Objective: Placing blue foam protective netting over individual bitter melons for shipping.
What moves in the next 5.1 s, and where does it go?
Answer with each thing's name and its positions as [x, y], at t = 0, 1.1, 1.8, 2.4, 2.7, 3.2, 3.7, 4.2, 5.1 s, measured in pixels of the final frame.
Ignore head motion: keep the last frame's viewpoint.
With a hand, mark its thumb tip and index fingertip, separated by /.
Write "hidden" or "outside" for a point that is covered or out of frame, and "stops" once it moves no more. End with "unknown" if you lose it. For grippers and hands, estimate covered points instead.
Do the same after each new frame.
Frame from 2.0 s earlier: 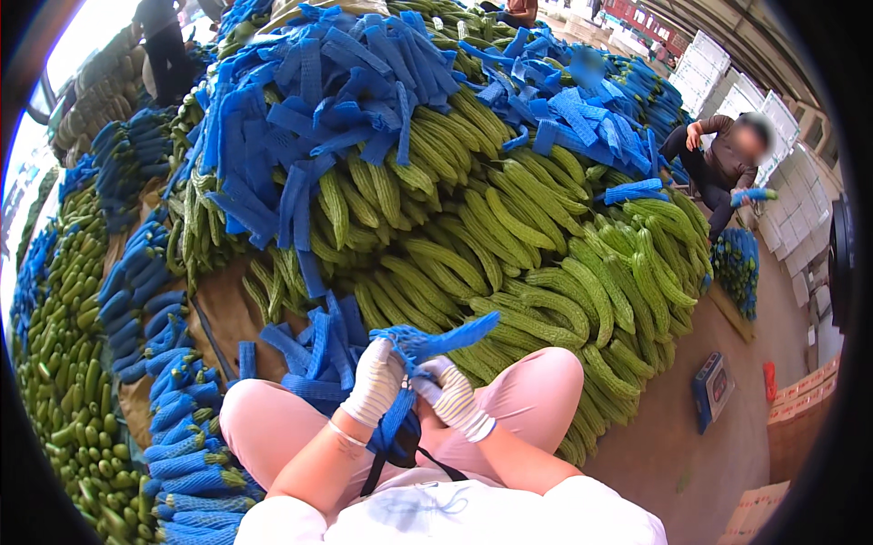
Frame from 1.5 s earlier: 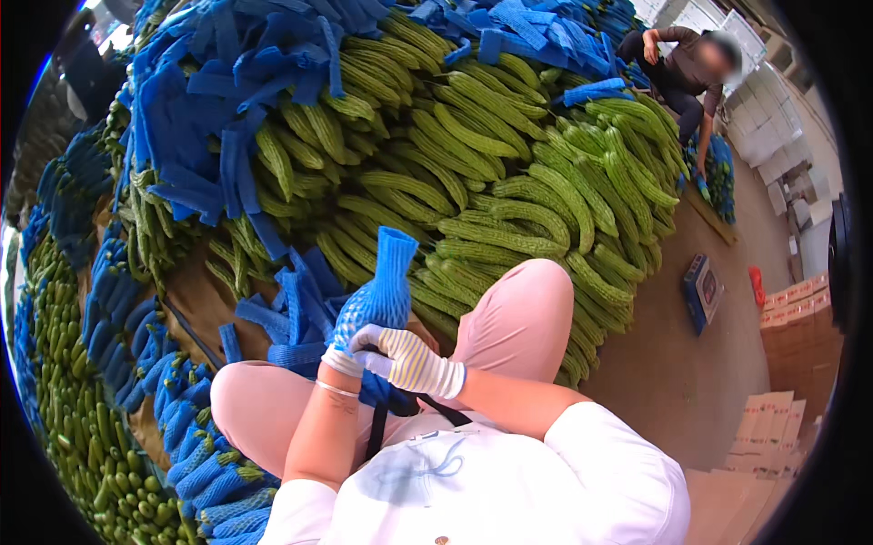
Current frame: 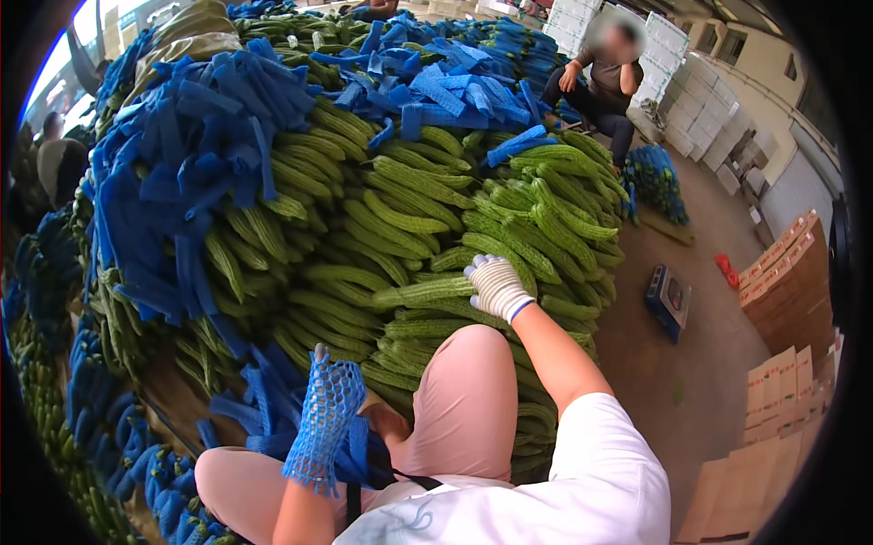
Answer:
blue foam net sleeve: [325, 416] [355, 395] [317, 416] outside outside outside outside hidden hidden
green bitter melon: [430, 290] [359, 391] [319, 412] outside outside outside outside hidden hidden
left hand: [344, 373]/[348, 381] [347, 398]/[354, 380] [278, 450]/[284, 429] [179, 541]/outside outside [199, 538]/[180, 532] [192, 501]/[173, 493] [174, 494]/[164, 487] [156, 485]/[148, 472]
right hand: [475, 299]/[473, 276] [359, 338]/[363, 339] [317, 413]/[311, 395] [356, 380]/[351, 364] [355, 395]/[345, 378] [373, 400]/[364, 383] [379, 411]/[366, 396] [355, 358]/[346, 348] [342, 385]/[337, 372]

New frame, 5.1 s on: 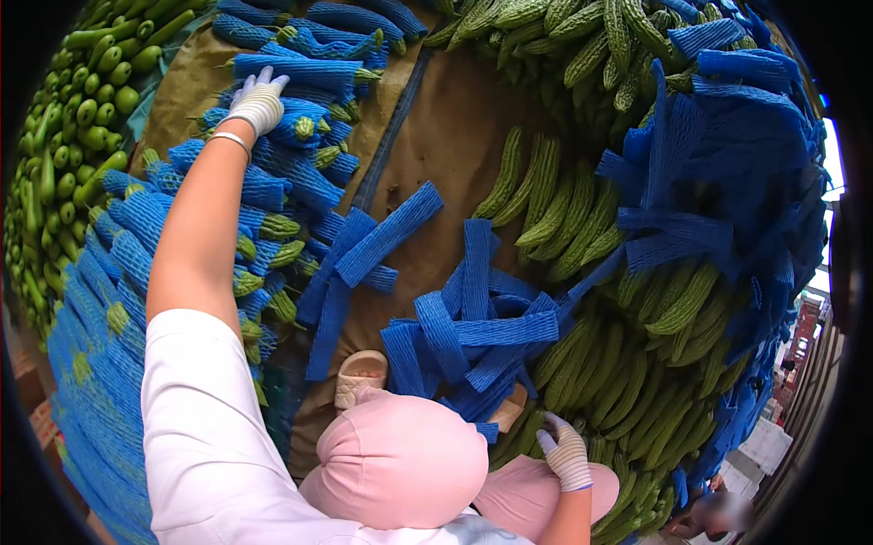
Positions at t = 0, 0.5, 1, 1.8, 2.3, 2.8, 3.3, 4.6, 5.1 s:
blue foam net sleeve: [502, 330] [506, 329] [544, 517] outside [541, 542] [578, 456] [555, 454] [513, 446] [537, 482]
green bitter melon: [662, 425] [662, 425] [662, 425] [662, 425] [662, 425] [662, 425] [662, 425] [659, 403] [616, 446]
left hand: [263, 101]/[279, 77] [325, 149]/[377, 111] [543, 512]/[565, 485] outside outside [562, 454]/[578, 443] [538, 441]/[548, 430] [558, 430]/[570, 422] [572, 495]/[588, 457]
right hand: [540, 431]/[548, 412] [485, 356]/[514, 326] [518, 496]/[525, 487] outside/[520, 535] [545, 502]/[549, 502] [540, 474]/[547, 463] [527, 491]/[529, 479] [638, 433]/[655, 430] [585, 481]/[595, 453]

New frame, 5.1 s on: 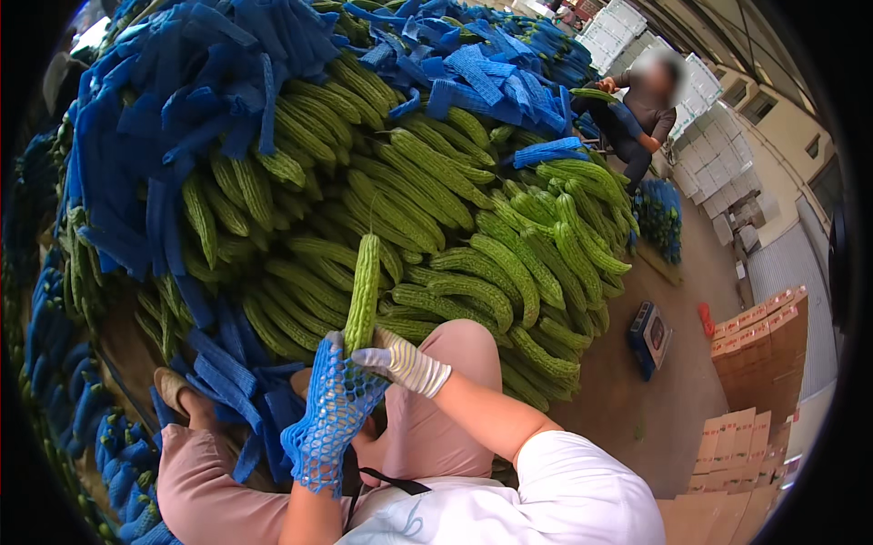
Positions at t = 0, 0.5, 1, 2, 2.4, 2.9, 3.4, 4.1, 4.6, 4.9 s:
blue foam net sleeve: [331, 411] [295, 449] [281, 391] [118, 490] [106, 472] hidden hidden hidden hidden hidden
green bitter melon: [363, 293] [301, 380] [281, 392] [121, 489] [108, 472] hidden hidden hidden hidden hidden
blue foam net sleeve: hidden hidden [234, 382] [234, 382] [234, 382] [203, 397] [245, 405] [263, 433] [285, 394] [268, 401]
left hand: [369, 377]/[346, 339] [263, 420]/[254, 393] [323, 466]/[306, 439] [107, 492]/[122, 498] [91, 486]/[89, 477] [221, 443]/[199, 414] [285, 432]/[279, 425] [274, 433]/[272, 412] [306, 440]/[298, 420] [248, 420]/[245, 401]
right hand: [355, 357]/[339, 331] [288, 382]/[288, 383] [301, 377]/[279, 382] [332, 382]/[325, 353] [284, 413]/[271, 389] [230, 408]/[225, 397] [283, 442]/[272, 390] [294, 426]/[280, 412] [294, 395]/[292, 387] [294, 437]/[291, 429]

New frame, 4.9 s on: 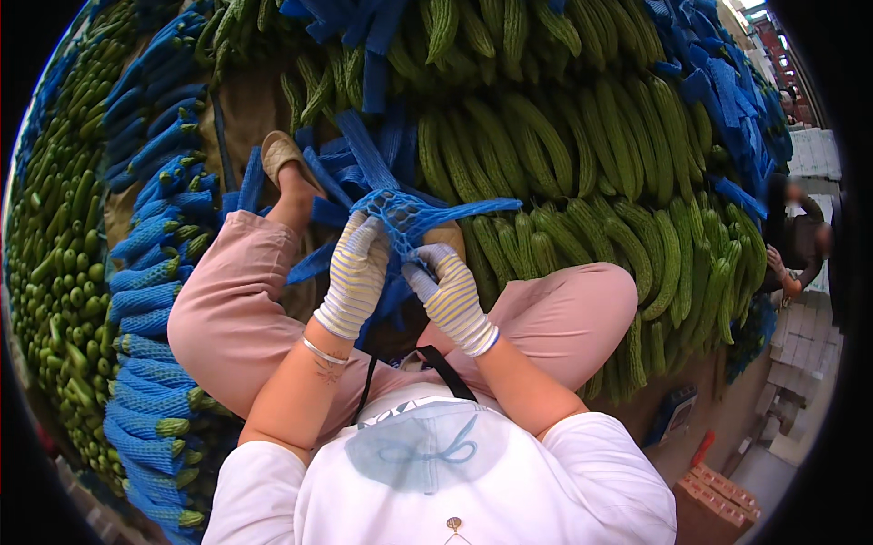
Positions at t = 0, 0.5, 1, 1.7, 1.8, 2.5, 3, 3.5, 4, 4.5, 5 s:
blue foam net sleeve: [409, 218] [415, 226] [398, 230] [417, 279] [416, 281] [382, 310] [427, 302] [394, 301] [412, 274] [432, 247] [168, 240]
green bitter melon: hidden [493, 140] [493, 140] [529, 134] [523, 140] [484, 161] [575, 160] [495, 216] [419, 267] [433, 251] [171, 240]
left hand: [379, 225]/[390, 203] [440, 244]/[450, 203] [443, 227]/[447, 191] [487, 299]/[489, 280] [510, 328]/[513, 305] [429, 276]/[444, 261] [471, 251]/[478, 244] [442, 275]/[446, 244] [414, 297]/[422, 271] [389, 316]/[402, 305] [125, 235]/[151, 219]
right hand: [411, 270]/[413, 260] [392, 299]/[387, 287] [395, 311]/[391, 308] [544, 167]/[561, 148] [543, 168]/[558, 153] [522, 194]/[534, 175] [538, 203]/[527, 184] [456, 241]/[428, 242] [451, 208]/[450, 212] [446, 239]/[429, 225] [409, 281]/[386, 227]

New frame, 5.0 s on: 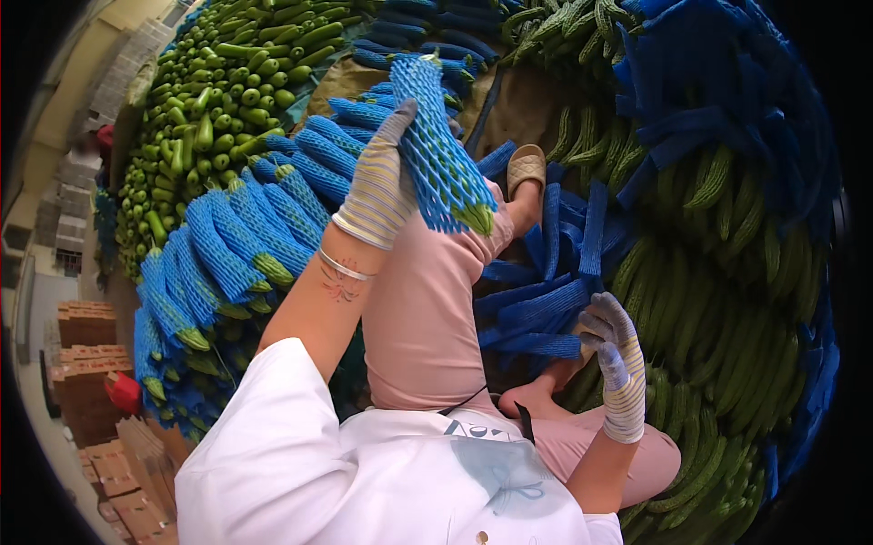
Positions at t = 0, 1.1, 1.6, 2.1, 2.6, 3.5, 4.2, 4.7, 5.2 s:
blue foam net sleeve: [436, 147] [381, 106] [381, 106] hidden hidden hidden hidden hidden hidden
green bitter melon: [439, 150] [384, 109] [384, 109] hidden hidden hidden hidden hidden hidden
blue foam net sleeve: hidden [599, 219] [585, 274] [611, 350] [606, 348] [604, 333] [577, 311] [541, 293] [556, 305]
left hand: [415, 106]/[442, 119] [581, 243]/[604, 213] [578, 285]/[581, 267] [585, 367]/[596, 351] [605, 320]/[605, 322] [586, 325]/[597, 320] [576, 332]/[589, 319] [578, 249]/[603, 256] [599, 314]/[613, 304]
right hand: [613, 353]/[607, 301] [576, 278]/[582, 265] [590, 296]/[590, 270] [592, 353]/[609, 329] [614, 353]/[617, 330] [598, 345]/[600, 338] [562, 343]/[562, 334] [600, 309]/[589, 310] [599, 281]/[619, 285]

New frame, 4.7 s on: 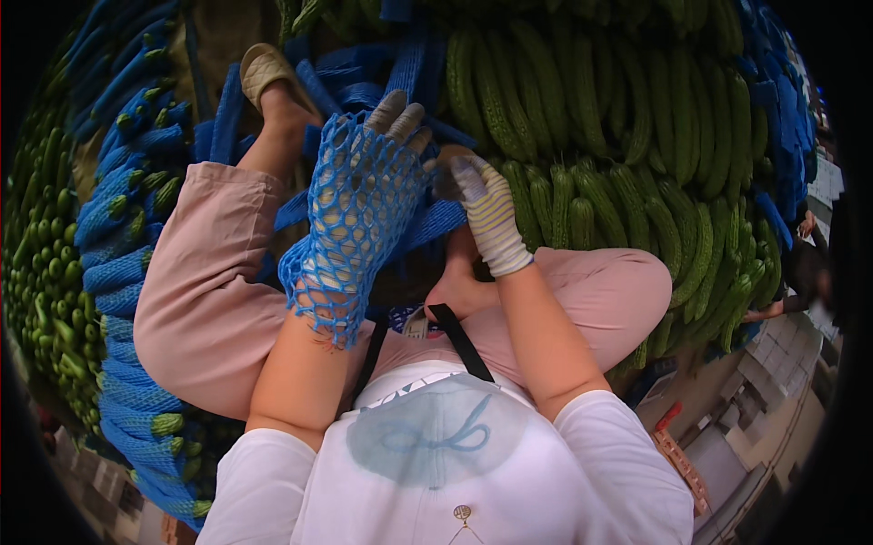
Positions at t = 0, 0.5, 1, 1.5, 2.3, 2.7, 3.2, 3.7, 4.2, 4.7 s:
blue foam net sleeve: [352, 225] [378, 227] [384, 243] [400, 306] [391, 334] [392, 320] [395, 316] [377, 303] [420, 256] [463, 243]
green bitter melon: [461, 89] [450, 75] [538, 83] [561, 164] [589, 188] [567, 224] [520, 220] [436, 200] [429, 256] [454, 234]
left hand: [354, 137]/[402, 110] [445, 193]/[459, 160] [463, 206]/[420, 133] [479, 273]/[467, 207] [484, 316]/[485, 275] [481, 302]/[468, 219] [480, 286]/[460, 216] [433, 251]/[422, 208] [419, 314]/[426, 274] [377, 318]/[371, 273]
right hand: [453, 168]/[442, 173] [444, 114]/[473, 101] [530, 97]/[523, 71] [510, 198]/[524, 158] [530, 263]/[560, 185] [620, 210]/[564, 171] [563, 200]/[502, 181] [435, 275]/[422, 256] [484, 164]/[478, 162] [458, 250]/[454, 190]

